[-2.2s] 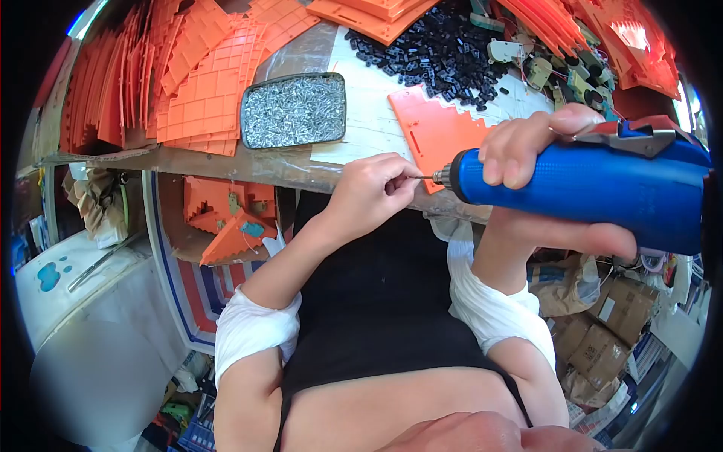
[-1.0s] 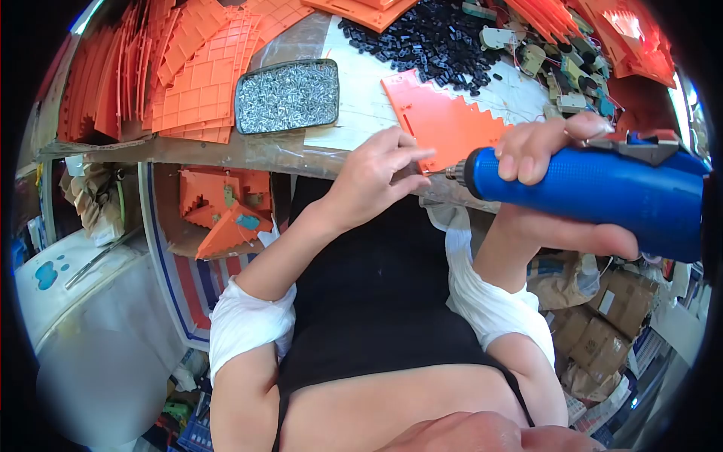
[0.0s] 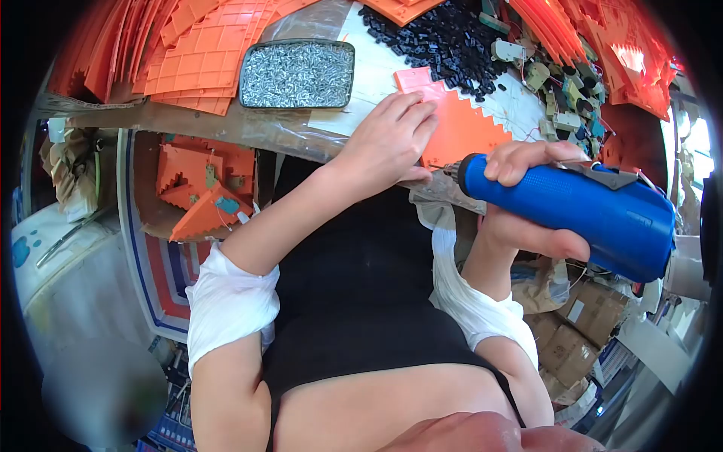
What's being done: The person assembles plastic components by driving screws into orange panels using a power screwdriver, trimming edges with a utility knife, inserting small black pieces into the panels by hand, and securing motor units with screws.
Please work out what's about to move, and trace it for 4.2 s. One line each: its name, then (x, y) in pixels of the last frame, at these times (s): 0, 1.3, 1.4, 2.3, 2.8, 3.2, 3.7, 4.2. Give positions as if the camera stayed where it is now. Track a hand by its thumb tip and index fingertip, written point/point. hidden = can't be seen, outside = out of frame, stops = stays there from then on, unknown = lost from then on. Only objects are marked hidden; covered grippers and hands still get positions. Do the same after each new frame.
blue power screwdriver: (571, 209) (541, 57) (514, 0) hidden hidden outside stops
smooth orange triangular panel assembly: (452, 124) outside stops
ribbed orange triangular panel: hidden hidden hidden (460, 132) (457, 128) (456, 126) (461, 128) (502, 109)
red utility knife: (562, 201) (562, 201) (562, 201) (562, 201) (562, 201) (562, 201) (562, 201) (562, 185)
left hand: (423, 172)/(432, 118) (461, 164)/(476, 79) (528, 126)/(514, 33) (405, 141)/(428, 127) (415, 148)/(424, 139) (413, 144)/(426, 137) (425, 78)/(433, 61) (459, 51)/(458, 37)
right hand: (571, 289)/(562, 139) (633, 222)/(595, 65) (604, 52)/(595, 30) (500, 164)/(501, 157) (516, 134)/(512, 124) (478, 94)/(476, 89) (511, 119)/(514, 114) (569, 184)/(572, 182)

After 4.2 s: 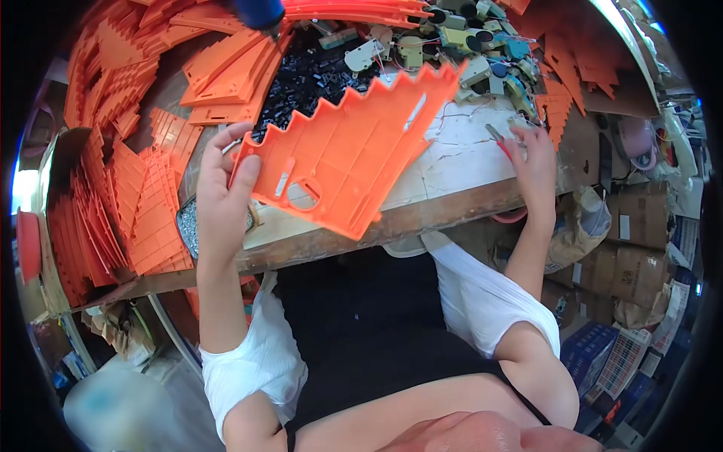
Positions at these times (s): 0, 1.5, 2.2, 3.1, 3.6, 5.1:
ribbed orange triangular panel: (345, 153) (338, 176) (361, 174) (363, 173) (351, 176) (350, 176)
red utility knife: (504, 145) (493, 145) (503, 180) stops
small black plastic piece: hidden hidden hidden (422, 153) (403, 160) (401, 165)
left hand: (263, 148)/(261, 130) (261, 185)/(254, 153) (302, 152)/(299, 138) (367, 94)/(366, 91) (298, 192)/(306, 178) (312, 186)/(307, 179)
right hand: (512, 137)/(515, 131) (496, 160)/(493, 140) (387, 87)/(386, 77) (432, 151)/(429, 142) (408, 155)/(409, 146) (396, 112)/(386, 101)

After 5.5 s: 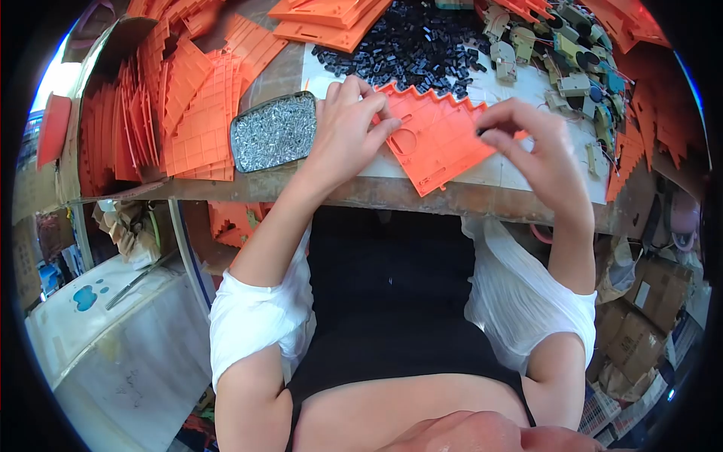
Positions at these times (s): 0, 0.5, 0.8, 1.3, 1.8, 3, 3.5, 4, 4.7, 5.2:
blue power screwdriver: outside outside outside outside (537, 67) (509, 28) (506, 52) (552, 155) (568, 201) (607, 186)
ribbed orange triangular panel: (433, 136) (438, 130) (407, 143) (407, 143) (407, 143) (407, 143) (407, 143) (407, 143) (421, 140) (426, 136)
small black plastic piece: (481, 131) (441, 168) (423, 185) stops
left hand: (393, 126)/(379, 122) (360, 124)/(351, 116) (278, 129)/(270, 124) (348, 149)/(344, 142) (392, 150)/(390, 136) (320, 134)/(324, 105) (285, 130)/(278, 127) (384, 175)/(374, 170) (401, 204)/(410, 194) (333, 158)/(334, 141)
right hand: (489, 135)/(485, 125) (431, 177)/(433, 168) (427, 159)/(426, 139) outside (655, 209)/outside (623, 118)/outside (637, 205)/outside (616, 340)/(494, 52) (597, 300)/(503, 141) (641, 344)/(575, 100)

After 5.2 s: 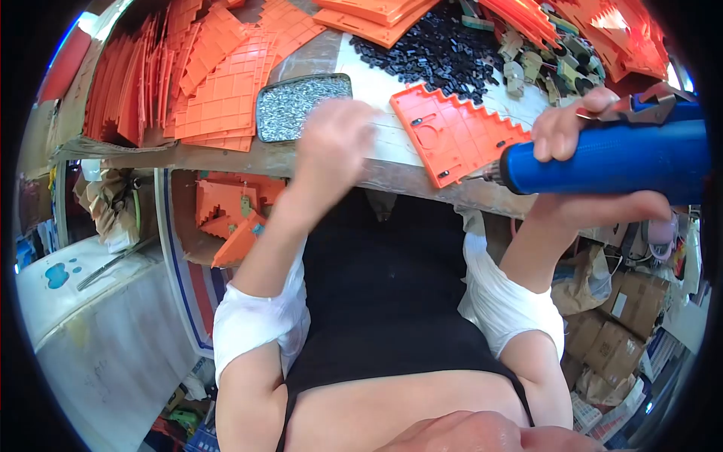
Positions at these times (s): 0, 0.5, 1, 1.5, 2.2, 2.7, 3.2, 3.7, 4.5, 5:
blue power screwdriver: (610, 160) (579, 102) (594, 133) (596, 132) (622, 141) (618, 127) (537, 51) outside (536, 52) (538, 69)
ribbed orange triangular panel: (454, 136) (454, 136) (454, 136) (454, 136) (440, 128) (451, 143) (451, 143) (451, 143) (451, 143) (443, 142)
left hand: (371, 134)/(377, 118) (333, 101)/(328, 99) (415, 136)/(419, 128) (445, 145)/(447, 127) (492, 155)/(500, 146) (444, 143)/(467, 135) (337, 105)/(332, 100) (326, 98)/(322, 94) (389, 124)/(381, 119) (420, 161)/(424, 152)
right hand: (654, 260)/(598, 95) (643, 183)/(546, 55) (664, 226)/(609, 64) (641, 221)/(601, 72) (638, 206)/(592, 101) (660, 185)/(612, 73) (633, 144)/(507, 4) outside (652, 138)/outside (587, 136)/(477, 31)

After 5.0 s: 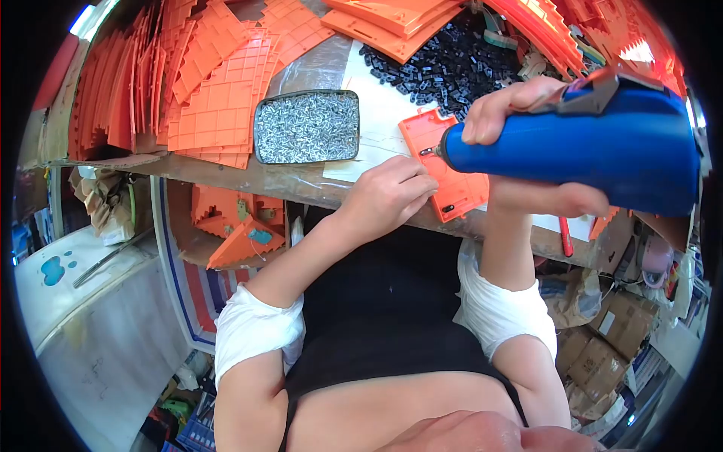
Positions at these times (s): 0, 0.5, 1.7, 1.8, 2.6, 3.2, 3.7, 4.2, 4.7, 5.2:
blue power screwdriver: (576, 147) (602, 209) (586, 240) (591, 200) (621, 245) (624, 208) (580, 23) (682, 122) stops
ribbed orange triangular panel: (450, 167) (454, 166) (454, 166) (454, 166) (473, 166) (461, 163) (458, 160) (458, 160) (458, 160) hidden
orange triangular panel with rectangular cutout: hidden hidden hidden hidden hidden hidden (617, 208) (641, 237) (527, 199) (467, 174)
left hand: (425, 193)/(431, 186) (423, 187)/(426, 180) (317, 109)/(310, 106) (353, 129)/(346, 125) (453, 215)/(466, 188) (440, 223)/(454, 200) (579, 126)/(537, 16) (575, 431)/(647, 411) unknown
right hand: (606, 232)/(516, 81) (641, 313)/(632, 153) (600, 324)/(572, 208) (610, 268)/(581, 129) (634, 319)/(646, 199) (633, 275)/(607, 164) (619, 219)/(636, 222) (643, 270)/(647, 271) (538, 136)/(529, 124) (423, 122)/(417, 114)

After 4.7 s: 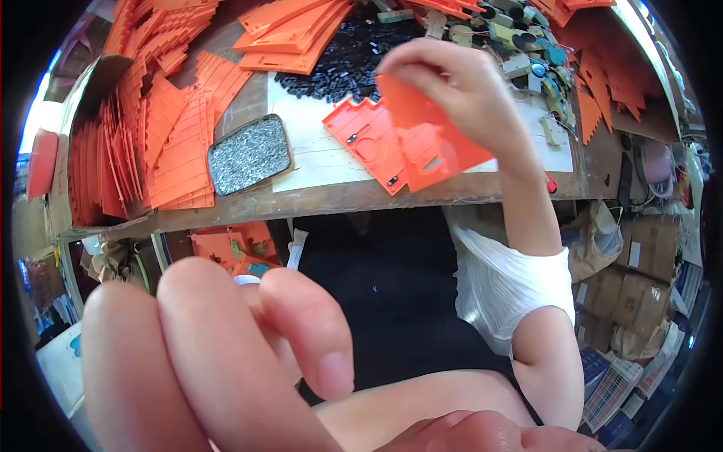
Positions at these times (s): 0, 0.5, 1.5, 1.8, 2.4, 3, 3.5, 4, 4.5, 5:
blue power screwdriver: outside outside outside outside outside (416, 14) (413, 38) (455, 51) (476, 56) (483, 52)
orange triangular panel with rectangular cutout: (435, 136) (395, 144) (400, 134) (400, 127) (387, 134) stops
white motor unit with wire: (447, 60) (447, 60) (445, 68) (380, 143) stops
right hand: (405, 71)/(393, 66) (333, 115)/(328, 110) (454, 84)/(456, 72) (402, 167)/(391, 144) unknown

